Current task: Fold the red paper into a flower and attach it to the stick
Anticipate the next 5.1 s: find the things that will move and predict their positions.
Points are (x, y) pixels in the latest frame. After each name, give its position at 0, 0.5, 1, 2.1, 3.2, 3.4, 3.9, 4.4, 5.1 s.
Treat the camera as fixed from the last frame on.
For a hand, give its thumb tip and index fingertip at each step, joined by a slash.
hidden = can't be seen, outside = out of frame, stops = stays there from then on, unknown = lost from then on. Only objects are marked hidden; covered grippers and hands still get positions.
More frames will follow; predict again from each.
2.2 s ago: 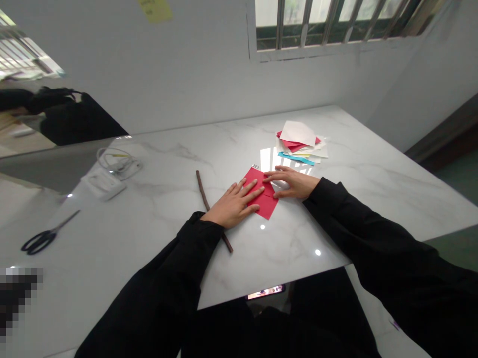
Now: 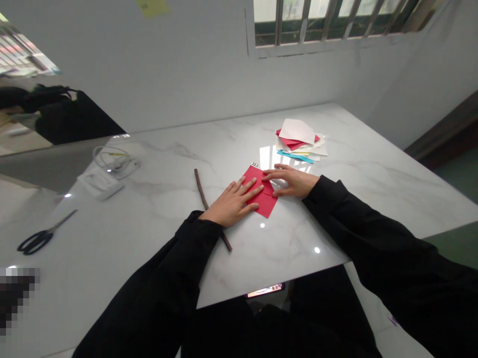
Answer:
right hand: (273, 196)/(262, 183) (273, 196)/(263, 182) (273, 195)/(262, 182) (272, 195)/(263, 182) (270, 195)/(261, 183) (270, 195)/(261, 183) (269, 195)/(264, 186) (279, 194)/(268, 196) (274, 201)/(274, 198)

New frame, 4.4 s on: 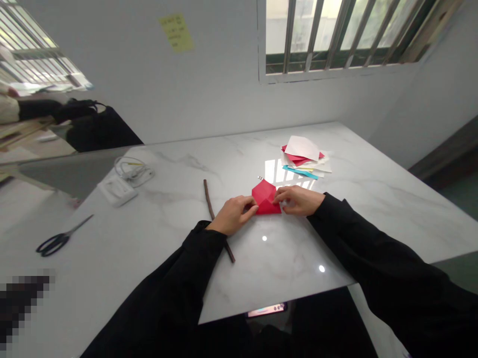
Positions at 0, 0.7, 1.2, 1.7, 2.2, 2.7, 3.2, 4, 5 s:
right hand: (285, 208)/(274, 209) (280, 214)/(280, 211) (280, 209)/(282, 209) stops

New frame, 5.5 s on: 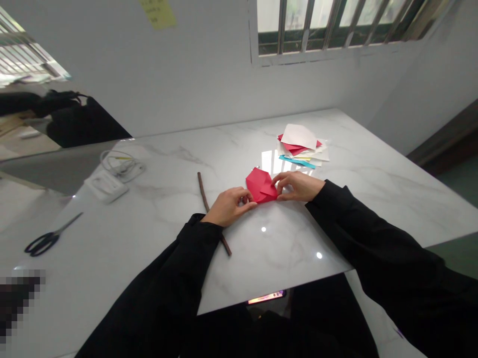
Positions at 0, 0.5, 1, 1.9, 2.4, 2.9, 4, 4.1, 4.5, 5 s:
left hand: (258, 204)/(250, 206) (255, 199)/(253, 199) (256, 200)/(260, 195) (256, 198)/(263, 195) (260, 203)/(263, 196) (260, 200)/(265, 196) (259, 200)/(263, 197) stops
right hand: (278, 199)/(281, 199) (275, 196)/(274, 196) (277, 199)/(270, 191) (277, 198)/(278, 199) (279, 198)/(279, 199) (279, 197)/(278, 198) (272, 198)/(266, 196) stops

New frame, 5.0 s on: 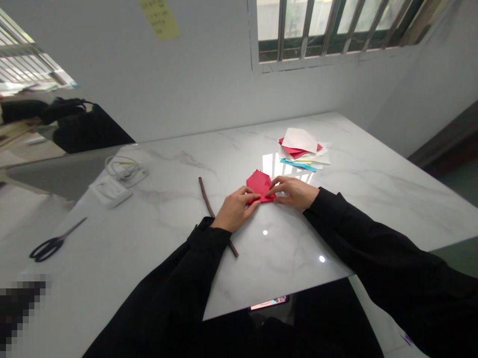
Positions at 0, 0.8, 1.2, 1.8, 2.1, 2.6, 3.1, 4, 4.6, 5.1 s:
left hand: (260, 202)/(263, 198) (257, 200)/(261, 198) (253, 201)/(260, 198) (250, 200)/(259, 197) (257, 199)/(257, 198) (261, 200)/(264, 198) stops

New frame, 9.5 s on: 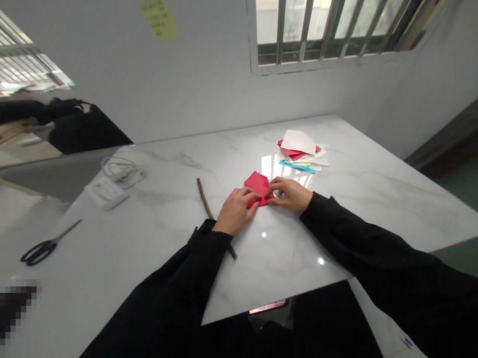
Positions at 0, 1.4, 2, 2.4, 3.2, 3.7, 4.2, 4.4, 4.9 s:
folded red paper: (258, 189) (256, 190) (258, 189) (258, 190) (259, 190) (264, 195) (264, 196) (261, 198) (263, 205)
left hand: (258, 202)/(262, 199) (252, 201)/(261, 200) (253, 202)/(262, 200) (253, 202)/(262, 200) (251, 201)/(262, 202) (255, 204)/(257, 203) (254, 202)/(260, 196) (252, 201)/(260, 196) (246, 200)/(259, 201)
right hand: (268, 203)/(266, 198) (266, 199)/(265, 197) (261, 201)/(265, 197) (270, 201)/(266, 197) (269, 203)/(265, 201) (261, 217)/(257, 213) (260, 219)/(253, 212) (264, 201)/(262, 199) (274, 192)/(263, 195)

